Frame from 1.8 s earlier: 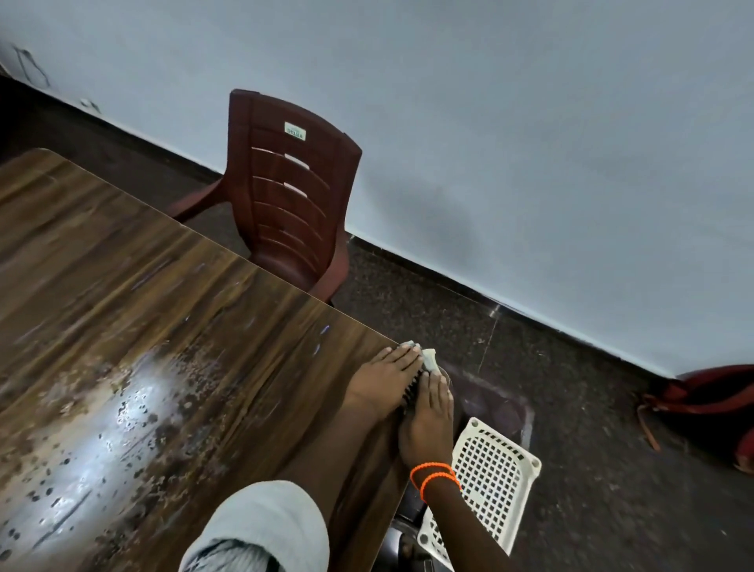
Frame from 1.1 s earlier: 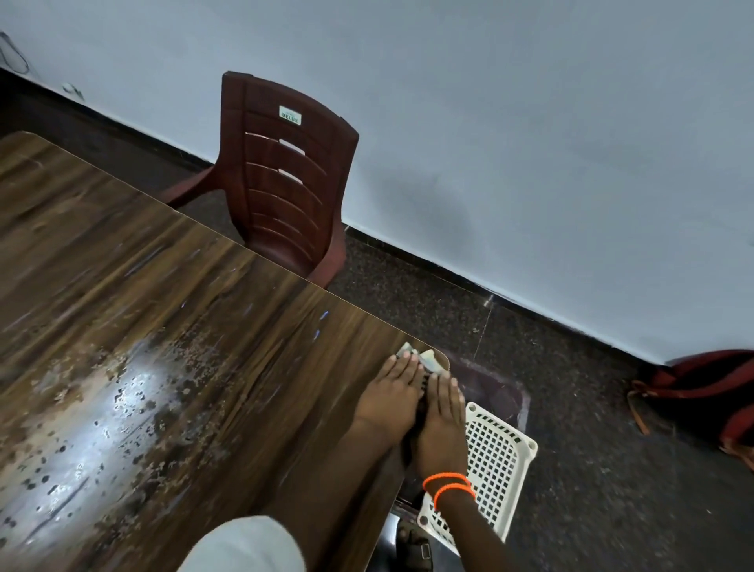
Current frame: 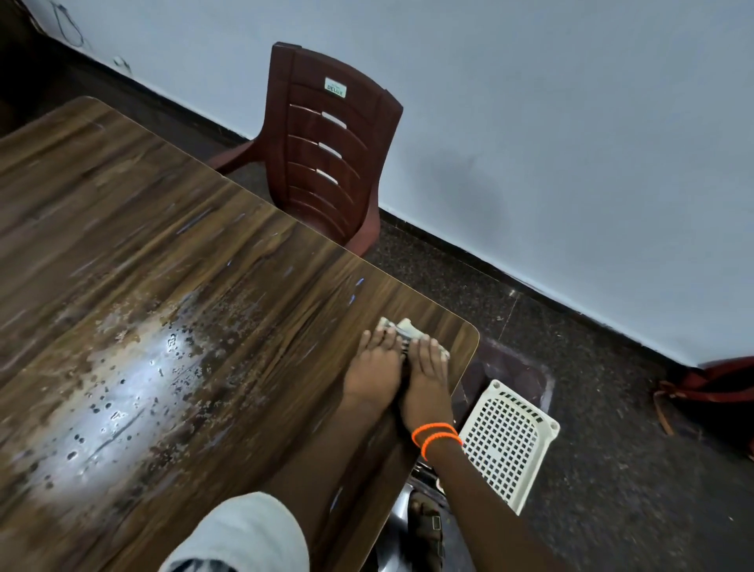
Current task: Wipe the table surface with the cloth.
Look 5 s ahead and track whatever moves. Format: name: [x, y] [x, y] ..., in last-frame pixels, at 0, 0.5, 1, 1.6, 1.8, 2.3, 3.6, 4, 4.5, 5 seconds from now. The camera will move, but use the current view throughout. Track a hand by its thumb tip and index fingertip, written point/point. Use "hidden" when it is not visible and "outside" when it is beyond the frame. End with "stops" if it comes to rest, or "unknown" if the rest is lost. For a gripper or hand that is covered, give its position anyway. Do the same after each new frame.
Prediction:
green and white checkered cloth: [408, 346] [408, 409] [343, 387] [381, 410] [329, 410] [360, 477] [302, 479] outside [266, 515] outside
left hand: [394, 359]/[390, 347] [393, 442]/[391, 422] [324, 400]/[330, 378] [360, 433]/[367, 424] [309, 422]/[321, 400] [355, 494]/[356, 463] [292, 495]/[302, 471] outside [253, 541]/[266, 512] outside
right hand: [414, 379]/[418, 345] [417, 458]/[417, 413] [357, 426]/[356, 385] [395, 455]/[392, 409] [343, 452]/[342, 410] [378, 534]/[371, 482] [295, 537]/[310, 485] outside outside/[285, 517] outside

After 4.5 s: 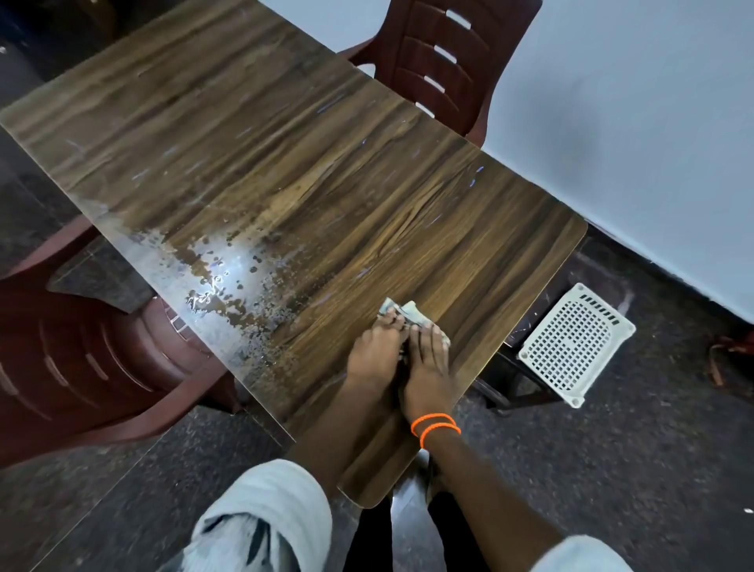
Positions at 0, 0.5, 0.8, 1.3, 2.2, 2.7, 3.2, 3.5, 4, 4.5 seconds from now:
green and white checkered cloth: [409, 324] [401, 395] [441, 369] [377, 432] [312, 413] [378, 432] [272, 375] [315, 398] [264, 330] [320, 354]
left hand: [404, 335]/[408, 323] [395, 421]/[404, 400] [434, 382]/[441, 365] [367, 454]/[380, 430] [294, 445]/[308, 426] [349, 462]/[364, 458] [258, 387]/[275, 367] [298, 424]/[316, 407] [252, 343]/[266, 332] [307, 370]/[323, 361]
right hand: [418, 367]/[420, 331] [406, 449]/[412, 405] [443, 414]/[451, 376] [393, 486]/[389, 437] [309, 472]/[318, 425] [364, 495]/[385, 442] [272, 423]/[280, 382] [311, 459]/[322, 408] [265, 371]/[271, 339] [324, 403]/[329, 362]

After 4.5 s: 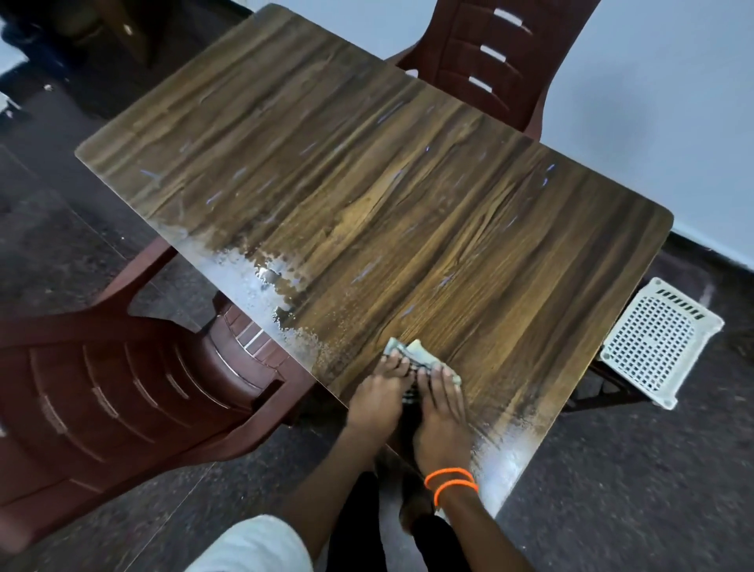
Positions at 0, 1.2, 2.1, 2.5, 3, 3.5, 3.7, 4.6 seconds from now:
green and white checkered cloth: [416, 367] [435, 294] [461, 281] [403, 245] [461, 257] [428, 242] [454, 261] [477, 237]
left hand: [408, 384]/[419, 373] [426, 302]/[431, 297] [448, 288]/[457, 285] [391, 252]/[398, 254] [452, 261]/[459, 262] [415, 253]/[425, 253] [438, 270]/[449, 270] [466, 246]/[473, 249]
right hand: [428, 416]/[425, 374] [432, 339]/[442, 302] [463, 326]/[468, 286] [404, 287]/[407, 250] [465, 296]/[467, 264] [434, 287]/[433, 246] [461, 303]/[459, 264] [487, 275]/[481, 246]

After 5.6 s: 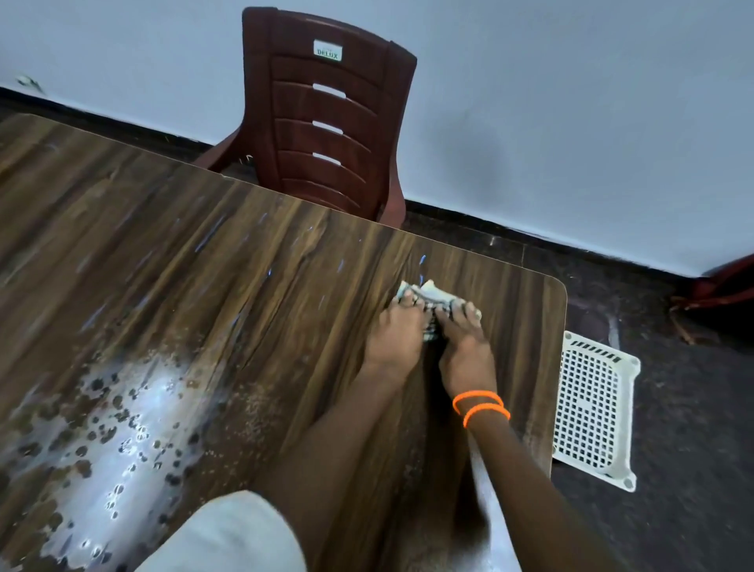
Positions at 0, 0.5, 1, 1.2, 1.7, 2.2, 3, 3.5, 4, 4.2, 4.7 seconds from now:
green and white checkered cloth: [434, 308] [387, 295] [478, 258] [432, 241] [334, 249] [375, 284] [351, 310] [322, 217] [267, 261] [283, 300] [229, 298]
left hand: [423, 316]/[423, 310] [377, 305]/[376, 299] [461, 261]/[457, 263] [421, 245]/[416, 250] [322, 262]/[320, 261] [357, 290]/[357, 289] [333, 316]/[343, 314] [310, 223]/[309, 223] [247, 281]/[248, 273] [264, 314]/[280, 300] [215, 309]/[223, 306]
right hand: [458, 348]/[441, 315] [414, 337]/[393, 303] [493, 291]/[478, 263] [449, 268]/[435, 241] [357, 273]/[338, 246] [399, 323]/[382, 290] [374, 354]/[359, 318] [338, 236]/[328, 218] [290, 285]/[271, 266] [315, 339]/[295, 306] [255, 326]/[236, 303]

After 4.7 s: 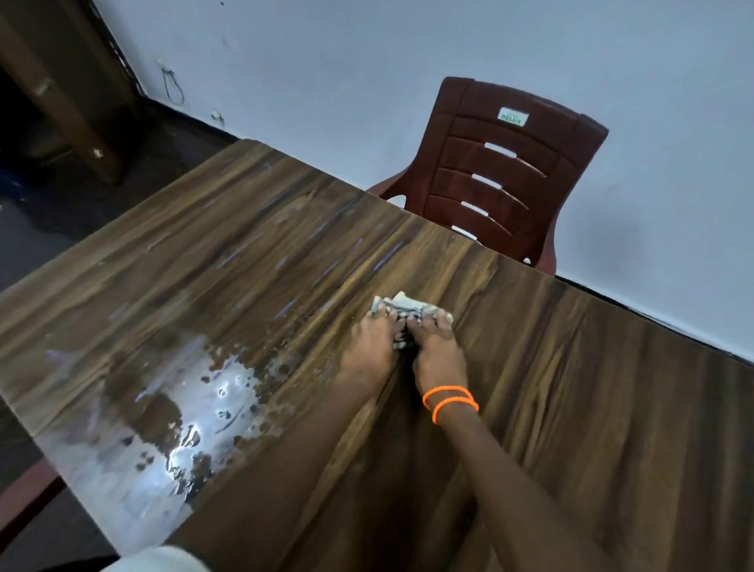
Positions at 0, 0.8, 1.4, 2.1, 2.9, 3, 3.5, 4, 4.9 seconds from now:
green and white checkered cloth: [406, 317] [354, 384] [357, 443] outside outside outside [220, 481] [220, 560] [265, 481]
left hand: [397, 325]/[395, 324] [345, 403]/[350, 382] [334, 472]/[351, 442] outside outside outside [186, 515]/[219, 484] outside [234, 523]/[263, 495]
right hand: [426, 350]/[409, 323] [384, 419]/[360, 390] [389, 490]/[364, 448] outside outside outside [238, 538]/[234, 499] outside [287, 551]/[273, 499]

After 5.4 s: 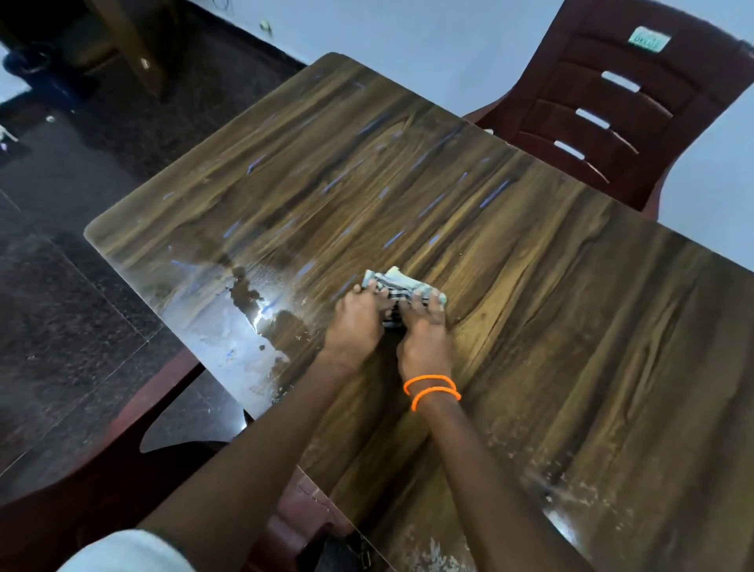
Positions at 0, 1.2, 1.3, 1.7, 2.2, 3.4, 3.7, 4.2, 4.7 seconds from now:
green and white checkered cloth: [398, 295] [442, 291] [472, 280] [449, 222] [514, 233] [558, 173] [516, 174] [482, 221] [395, 299]
left hand: [377, 310]/[389, 301] [425, 308]/[442, 301] [456, 291]/[468, 286] [431, 231]/[432, 225] [494, 232]/[498, 231] [539, 174]/[541, 172] [498, 173]/[498, 170] [466, 226]/[469, 230] [375, 308]/[379, 295]
right hand: [417, 335]/[403, 307] [464, 337]/[448, 306] [492, 326]/[477, 292] [464, 252]/[454, 227] [528, 273]/[518, 243] [568, 192]/[565, 170] [523, 199]/[520, 175] [502, 252]/[488, 223] [414, 339]/[402, 314]

